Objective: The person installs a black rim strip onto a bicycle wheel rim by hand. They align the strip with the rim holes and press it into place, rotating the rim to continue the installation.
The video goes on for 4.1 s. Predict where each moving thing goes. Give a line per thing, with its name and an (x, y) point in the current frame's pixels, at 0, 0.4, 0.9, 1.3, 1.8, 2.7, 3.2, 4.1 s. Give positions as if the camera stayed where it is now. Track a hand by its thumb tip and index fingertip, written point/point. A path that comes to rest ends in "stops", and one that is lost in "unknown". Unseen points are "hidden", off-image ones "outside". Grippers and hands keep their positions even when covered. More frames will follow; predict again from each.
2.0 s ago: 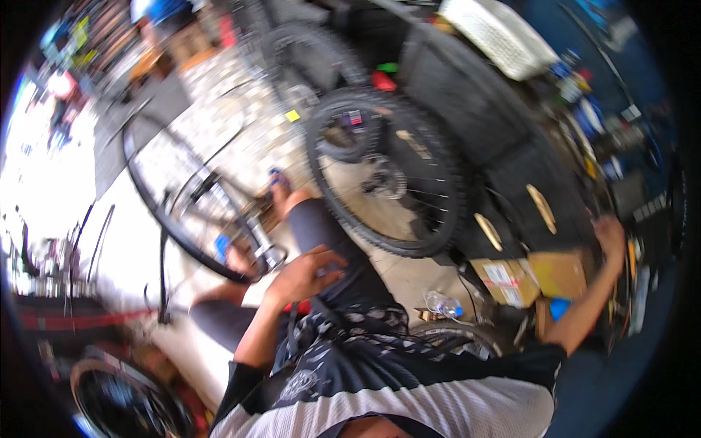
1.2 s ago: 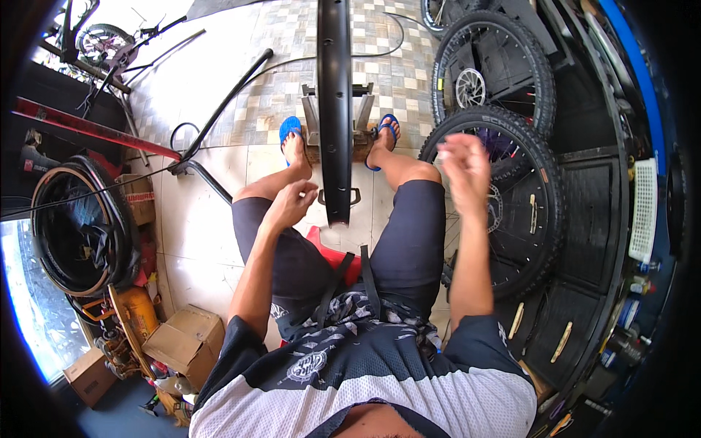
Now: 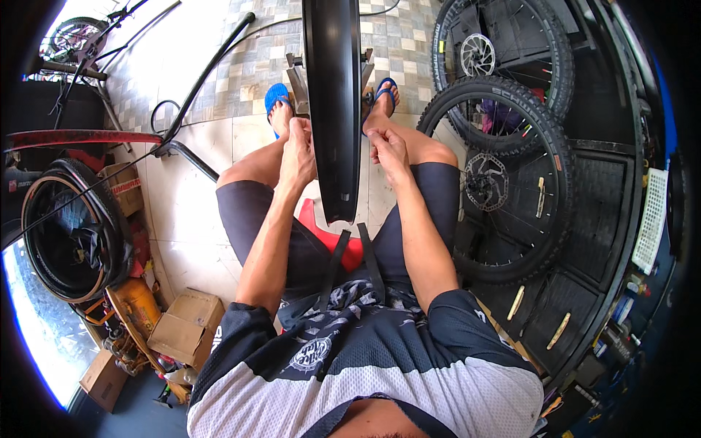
black bicycle wheel without tire: (333, 104) (344, 100) (337, 103) (343, 98) (339, 98) (325, 20) (312, 6) (306, 22)
left hand: (317, 131)/(311, 131) (275, 58)/(279, 63) (306, 122)/(305, 123) (316, 136)/(313, 131) (333, 131)/(333, 128) (292, 78)/(295, 50) (312, 140)/(309, 108) (323, 191)/(320, 168)
right hand: (369, 132)/(367, 133) (376, 132)/(375, 134) (368, 136)/(367, 139) (367, 137)/(367, 139) (366, 139)/(367, 142) (375, 142)/(378, 136) (373, 146)/(377, 138) (373, 149)/(376, 140)

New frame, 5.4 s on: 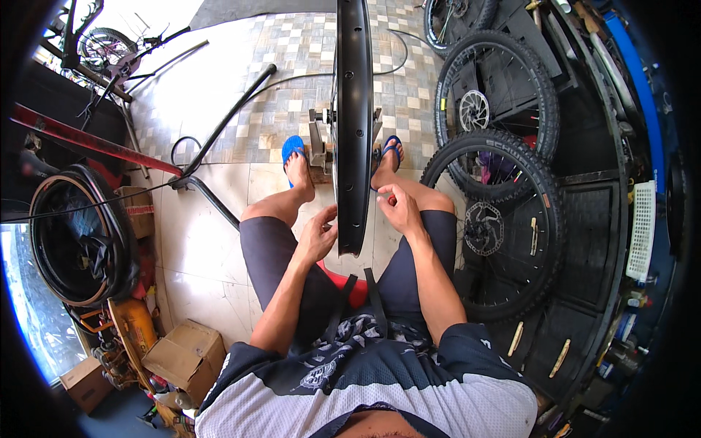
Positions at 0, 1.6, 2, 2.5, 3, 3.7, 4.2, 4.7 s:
black bicycle wheel without tire: (353, 118) (351, 122) (351, 114) (346, 108) stops
small red spoke wrench: (383, 197) (381, 203) (386, 195) (388, 118) (372, 101) hidden hidden hidden
left hand: (342, 225)/(340, 210) (340, 108)/(339, 93) (344, 111)/(338, 104) (323, 124)/(328, 105) (344, 151)/(326, 111) (348, 157)/(323, 115) (348, 162)/(324, 124) (345, 162)/(332, 129)
right hand: (378, 198)/(381, 191) (377, 204)/(380, 196) (385, 186)/(382, 183) (406, 123)/(396, 115) (378, 109)/(377, 104) (348, 127)/(347, 119) (342, 124)/(337, 113) (335, 137)/(351, 105)

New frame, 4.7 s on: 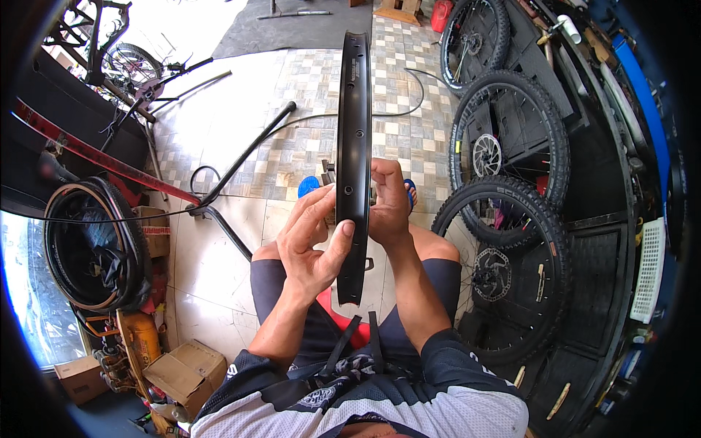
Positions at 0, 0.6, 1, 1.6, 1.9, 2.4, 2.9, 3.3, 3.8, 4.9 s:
small red spoke wrench: hidden hidden hidden hidden (382, 194) (404, 201) stops
left hand: (348, 224)/(338, 191) (352, 225)/(327, 179) (355, 223)/(338, 184) (350, 222)/(334, 185) (348, 198)/(345, 171) (355, 187)/(342, 182) (355, 194)/(338, 197) (354, 198)/(335, 204) (337, 217)/(328, 182) (355, 195)/(350, 182)
right hand: (341, 196)/(358, 164) (355, 178)/(353, 169) (347, 191)/(346, 170) (359, 172)/(359, 162) (383, 187)/(380, 171) (401, 213)/(406, 191) (411, 208)/(400, 192) (410, 212)/(398, 196) stops

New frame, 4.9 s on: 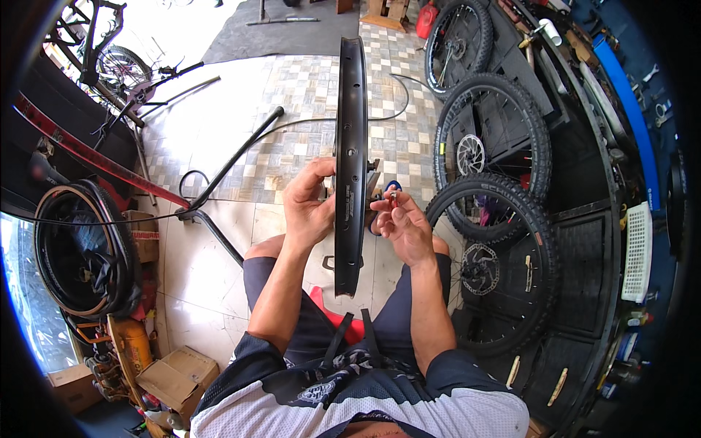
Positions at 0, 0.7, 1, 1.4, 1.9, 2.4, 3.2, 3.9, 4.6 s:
small red spoke wrench: (393, 199) (394, 201) (393, 204) (394, 204) (370, 177) hidden hidden hidden hidden
left hand: (348, 187)/(342, 175) (354, 198)/(349, 193) (344, 189)/(339, 169) (348, 184)/(339, 186) (336, 185)/(339, 169) (348, 203)/(332, 167) (343, 204)/(328, 178) (345, 204)/(326, 176) (346, 207)/(336, 194)
right hand: (398, 209)/(387, 195) (399, 212)/(387, 197) (398, 214)/(387, 200) (399, 214)/(388, 199) (361, 185)/(357, 160) (343, 179)/(336, 166) (354, 163)/(342, 153) (348, 164)/(341, 159) (348, 165)/(345, 163)

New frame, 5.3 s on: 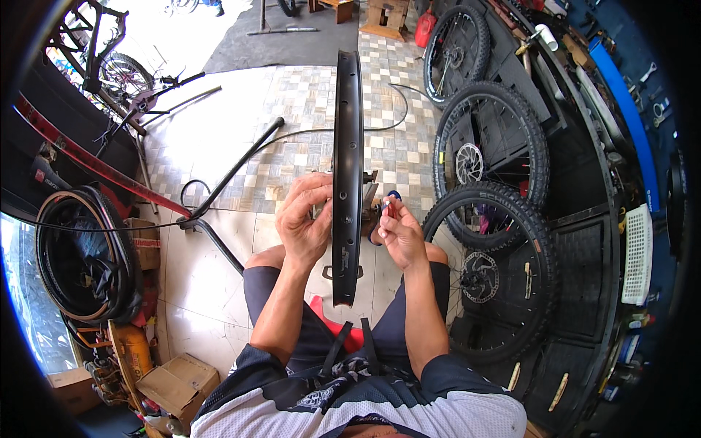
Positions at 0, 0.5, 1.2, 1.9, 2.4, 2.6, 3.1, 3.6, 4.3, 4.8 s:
black bicycle wheel without tire: (347, 177) (348, 179) (349, 178) (347, 193) (332, 168) (332, 165) (333, 165) (332, 166) (350, 170) (346, 176)
small red spoke wrench: (389, 207) (389, 235) (384, 235) hidden hidden hidden hidden hidden hidden (388, 202)
left hand: (338, 201)/(335, 191) (321, 178)/(320, 155) (343, 193)/(340, 186) (349, 201)/(342, 192) (366, 211)/(358, 197) (365, 210)/(359, 196) (366, 207)/(358, 195) (363, 208)/(359, 193) (350, 210)/(341, 199) (340, 207)/(333, 204)
right hand: (385, 217)/(385, 199) (391, 231)/(380, 228) (387, 234)/(379, 232) (360, 297)/(359, 298) (364, 314)/(364, 315) (365, 316)/(366, 317) (368, 317)/(368, 318) (368, 317)/(368, 318) (376, 289)/(376, 289) (393, 205)/(392, 199)

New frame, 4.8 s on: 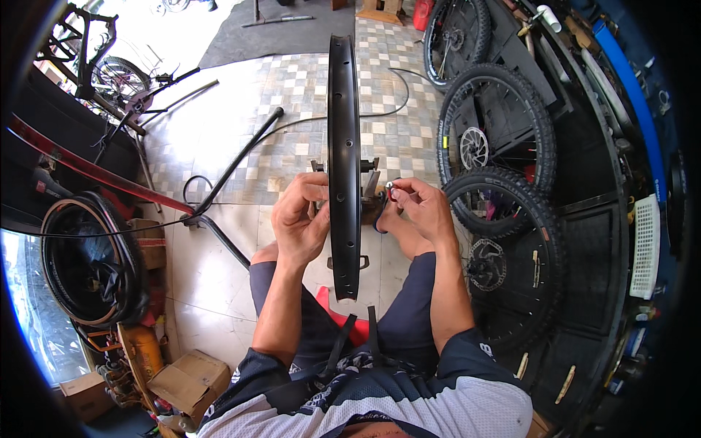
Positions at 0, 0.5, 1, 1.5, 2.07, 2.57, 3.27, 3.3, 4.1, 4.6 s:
small red spoke wrench: (391, 192) (392, 204) (389, 216) (388, 199) hidden hidden hidden hidden hidden hidden
left hand: (339, 200)/(332, 198) (328, 185)/(322, 168) (341, 190)/(336, 181) (338, 179)/(336, 169) (346, 207)/(321, 159) (339, 203)/(323, 171) (344, 207)/(320, 169) (344, 206)/(320, 168) (342, 216)/(323, 194) (344, 205)/(320, 157)
right hand: (396, 195)/(395, 188) (396, 208)/(394, 199) (391, 221)/(389, 213) (387, 207)/(385, 198) (343, 180)/(338, 168) (343, 187)/(351, 157) (347, 167)/(341, 160) (345, 167)/(339, 159) (348, 189)/(345, 180) (362, 166)/(358, 159)

